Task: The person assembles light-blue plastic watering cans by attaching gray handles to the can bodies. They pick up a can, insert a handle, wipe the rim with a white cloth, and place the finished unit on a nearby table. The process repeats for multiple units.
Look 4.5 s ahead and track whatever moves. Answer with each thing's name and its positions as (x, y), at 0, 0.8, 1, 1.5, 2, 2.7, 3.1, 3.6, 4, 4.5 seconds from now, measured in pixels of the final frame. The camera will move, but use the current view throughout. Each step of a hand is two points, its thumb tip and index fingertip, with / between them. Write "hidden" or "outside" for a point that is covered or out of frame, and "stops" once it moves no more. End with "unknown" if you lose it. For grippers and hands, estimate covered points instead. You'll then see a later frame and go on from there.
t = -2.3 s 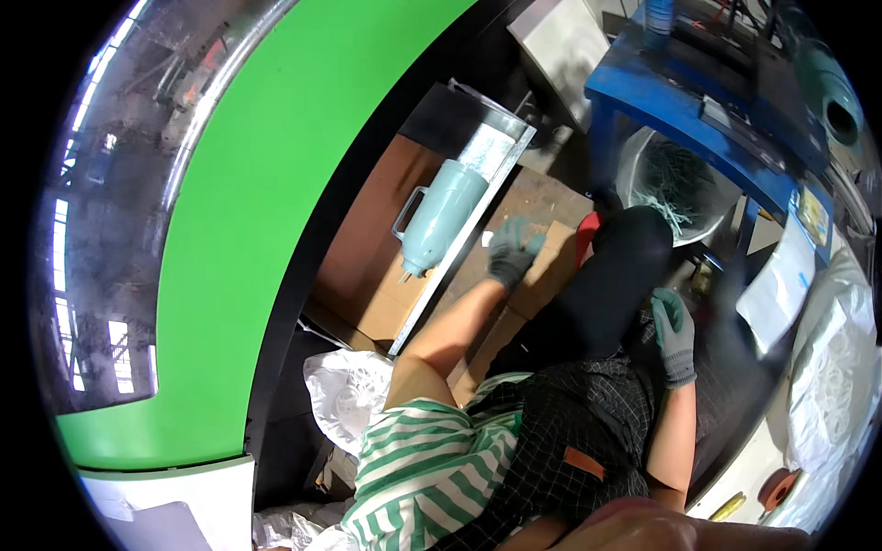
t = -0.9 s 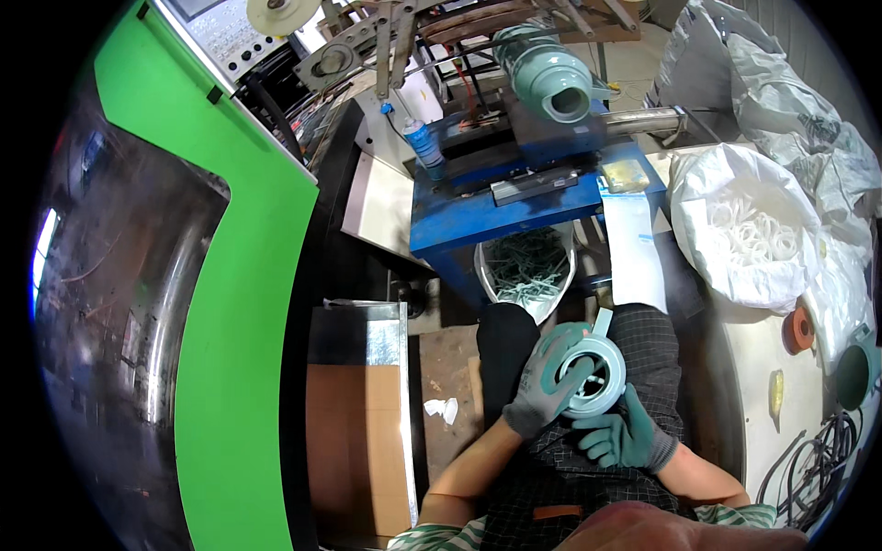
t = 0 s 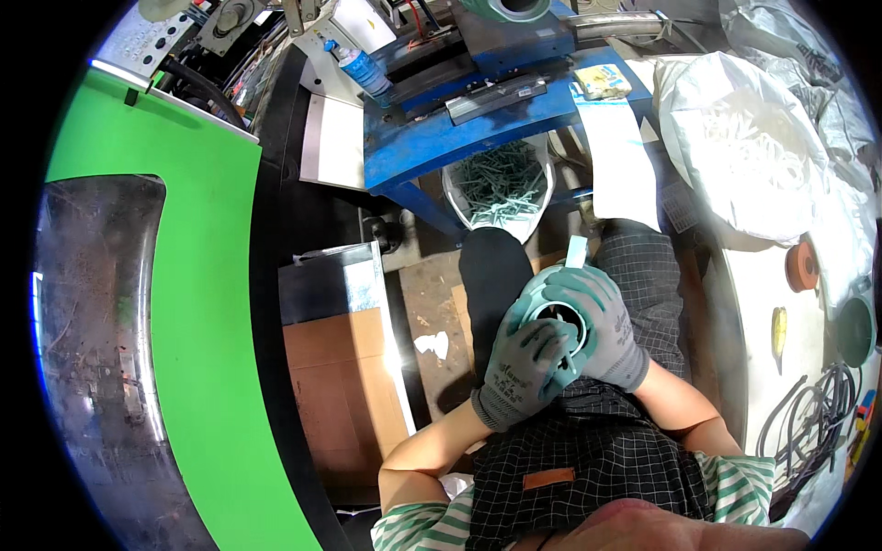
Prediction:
light-blue plastic can body: (560, 314) (524, 234) (505, 210) (596, 299) (588, 303) (547, 297) (558, 275) (579, 276) (581, 291) (573, 287)
light-blue plastic sprue: (565, 355) (538, 274) hidden hidden hidden hidden hidden hidden hidden hidden
left hand: (566, 365)/(560, 336) (559, 301)/(497, 255) (549, 275)/(468, 222) (610, 349)/(588, 268) (606, 334)/(589, 278) (566, 315)/(549, 295) (567, 312)/(544, 264) (551, 290)/(559, 277) (553, 292)/(562, 269) (622, 139)/(616, 117)
right hand: (549, 337)/(555, 287) (531, 288)/(520, 223) (509, 258)/(499, 189) (673, 283)/(668, 250) (724, 128)/(727, 123) (559, 329)/(562, 293) (555, 326)/(550, 296) (578, 326)/(576, 312) (606, 273)/(610, 227) (626, 138)/(622, 129)

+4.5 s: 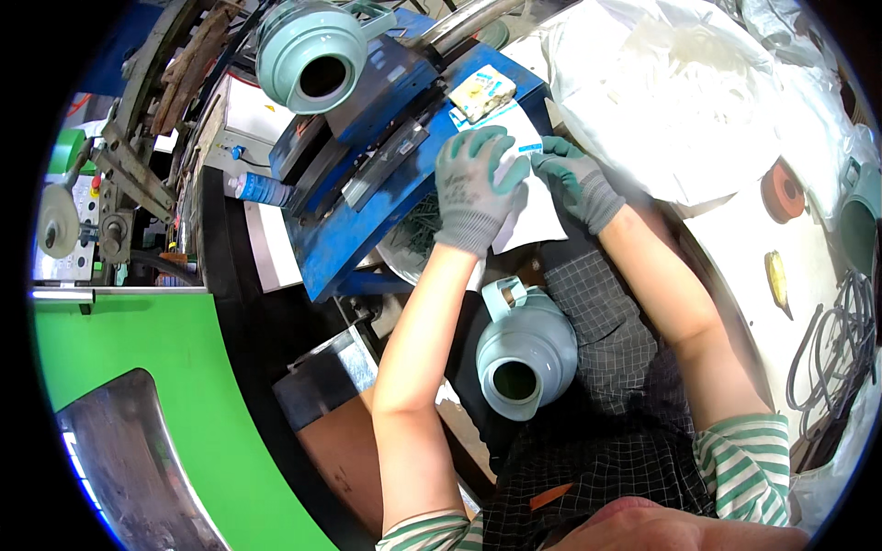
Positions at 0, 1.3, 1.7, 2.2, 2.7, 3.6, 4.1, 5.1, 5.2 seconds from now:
light-blue plastic can body: (525, 351) (531, 356) (517, 374) (538, 373) (666, 176) (245, 82) (179, 252) stops
light-blue plastic can body: (311, 55) (311, 55) (311, 55) (311, 55) (295, 55) (524, 412) (525, 384) (503, 412) (503, 412)
gray curved handle: hidden hidden hidden hidden hidden hidden hidden (546, 310) (497, 340)
small blue and white sticker: hidden (466, 351) (480, 350) (504, 300) hidden hidden hidden hidden hidden
left hand: (524, 169)/(508, 146) (457, 368)/(461, 360) (473, 357)/(476, 358) (468, 334)/(429, 316) (386, 107)/(350, 91) (539, 431)/(538, 438) (517, 423)/(492, 428) (474, 404)/(441, 412) (468, 410)/(442, 410)
right hand: (533, 155)/(528, 145) (639, 437)/(652, 328) (629, 429)/(649, 338) (661, 424)/(653, 317) (760, 326)/(751, 244) (306, 42)/(308, 47) (690, 241)/(698, 220) (570, 425)/(574, 404) (540, 442)/(532, 422)

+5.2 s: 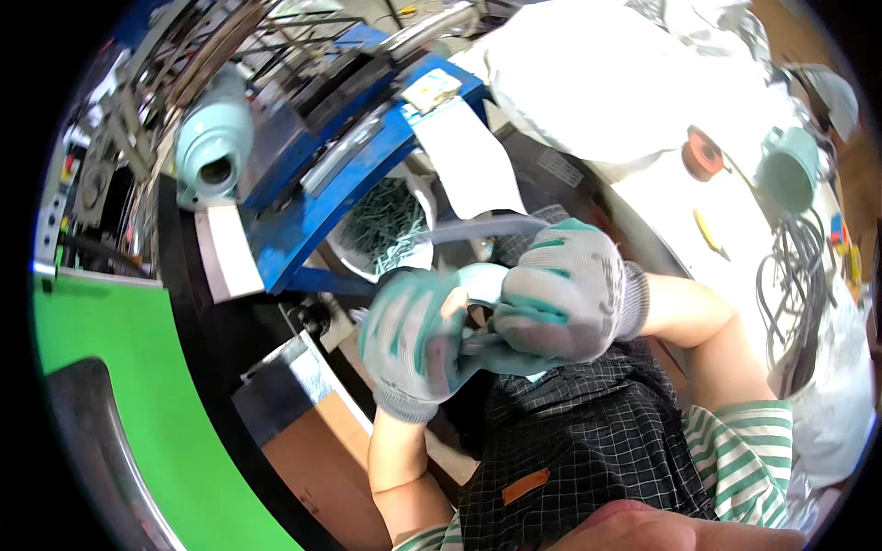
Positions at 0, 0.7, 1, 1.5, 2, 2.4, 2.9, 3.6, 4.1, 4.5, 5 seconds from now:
light-blue plastic can body: (482, 303) (511, 338) (520, 356) (490, 345) (496, 375) (496, 381) (461, 366) (759, 124) (747, 131) stops
gray curved handle: (475, 227) (374, 252) (396, 246) (675, 361) (397, 242) (409, 255) (268, 324) hidden hidden hidden hidden
white strip of blue labels: (466, 157) (466, 157) (466, 157) (466, 157) (466, 157) (466, 157) (466, 157) (466, 157) (474, 167) (476, 168) (434, 240)
left hand: (448, 322)/(429, 299) (378, 303)/(405, 311) (426, 320)/(438, 308) (519, 389)/(508, 356) (364, 367)/(374, 347) (515, 435)/(477, 390) (403, 369)/(357, 328) (414, 175)/(404, 151) (432, 138)/(430, 134) (436, 163)/(437, 157) (415, 206)/(415, 194)
right hand: (522, 330)/(514, 288) (550, 374)/(526, 277) (549, 389)/(518, 343) (539, 391)/(506, 290) (490, 266)/(462, 224) (496, 272)/(469, 247) (553, 239)/(535, 235) (726, 102)/(729, 85) (417, 116)/(432, 77) (415, 94)/(432, 68) (438, 164)/(433, 137)

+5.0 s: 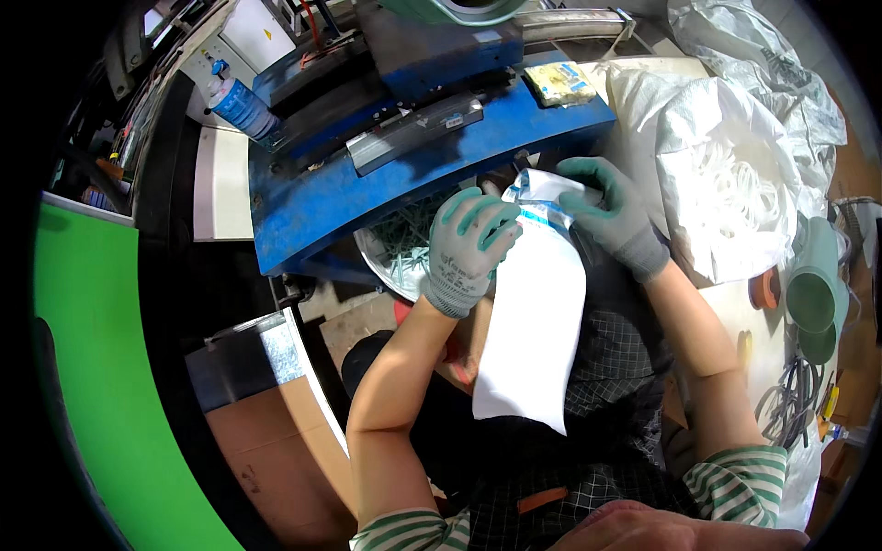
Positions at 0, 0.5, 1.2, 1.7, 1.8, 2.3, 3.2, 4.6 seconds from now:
white strip of blue labels: (535, 303) (555, 327) (517, 280) (513, 290) (508, 300) (511, 267) (532, 286) (552, 194)
left hand: (506, 238)/(515, 225) (511, 244)/(509, 217) (489, 235)/(492, 221) (509, 244)/(506, 222) (508, 248)/(505, 227) (494, 239)/(485, 213) (532, 274)/(528, 247) (518, 181)/(522, 176)
right hand: (561, 203)/(561, 164) (547, 207)/(542, 206) (539, 238)/(531, 195) (549, 217)/(540, 205) (550, 214)/(539, 201) (535, 254)/(527, 211) (588, 231)/(571, 191) (554, 116)/(554, 67)

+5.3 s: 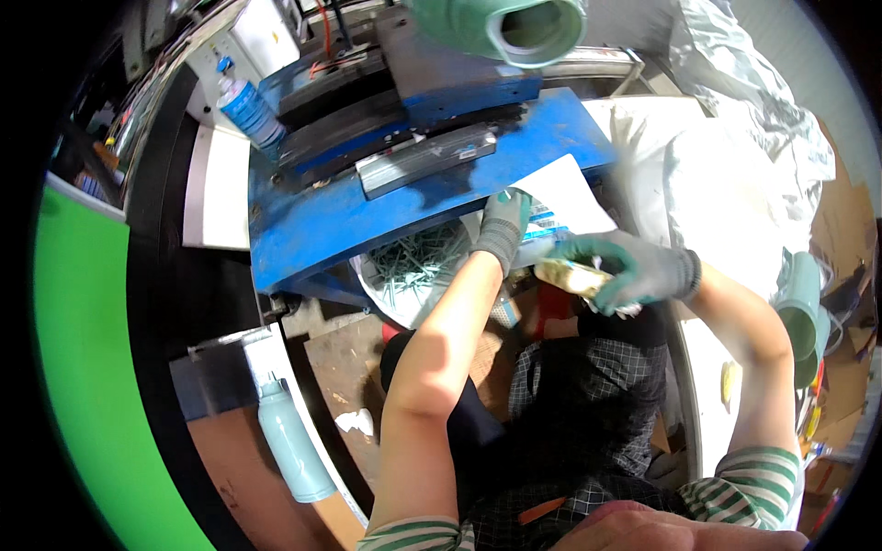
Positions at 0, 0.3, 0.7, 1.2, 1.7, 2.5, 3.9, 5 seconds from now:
white strip of blue labels: (562, 207) (561, 211) (554, 211) (548, 210) (539, 205) (553, 198) (534, 211) (547, 209)
small yellowish block: (579, 281) (576, 335) (601, 206) (525, 141) (531, 128) (531, 145) (539, 164) (539, 164)
left hand: (514, 187)/(518, 188) (516, 188)/(505, 192) (530, 199)/(514, 201) (543, 201)/(529, 203) (538, 216)/(525, 211) (549, 197)/(537, 204) (529, 278)/(526, 264) (326, 319)/(300, 307)
right hand: (598, 327)/(549, 270) (582, 351)/(553, 317) (596, 226)/(585, 206) (523, 175)/(536, 116) (522, 152)/(538, 103) (526, 174)/(536, 121) (560, 268)/(550, 253) (595, 406)/(626, 371)

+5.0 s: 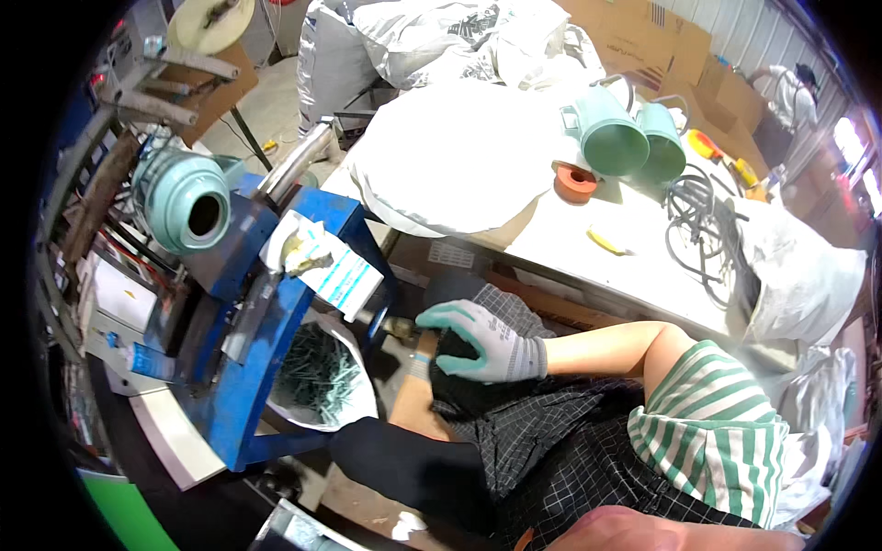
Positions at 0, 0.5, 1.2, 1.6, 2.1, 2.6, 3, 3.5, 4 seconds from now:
light-blue plastic can body: hidden (302, 451) (403, 456) (398, 468) (426, 458) (310, 428) (431, 447) (430, 438) (428, 437)
left hand: (290, 464)/(271, 468) (306, 457)/(269, 456) (422, 476)/(374, 462) (431, 486)/(412, 477) (470, 491)/(444, 477) (359, 444)/(282, 451) (459, 455)/(380, 432) (461, 443)/(402, 425) (434, 443)/(380, 430)
right hand: (427, 367)/(407, 326) (391, 392)/(361, 351) (423, 484)/(381, 440) (419, 495)/(377, 457) (439, 496)/(390, 468) (338, 457)/(289, 424) (449, 427)/(394, 401) (455, 164)/(458, 158) (411, 436)/(391, 418)

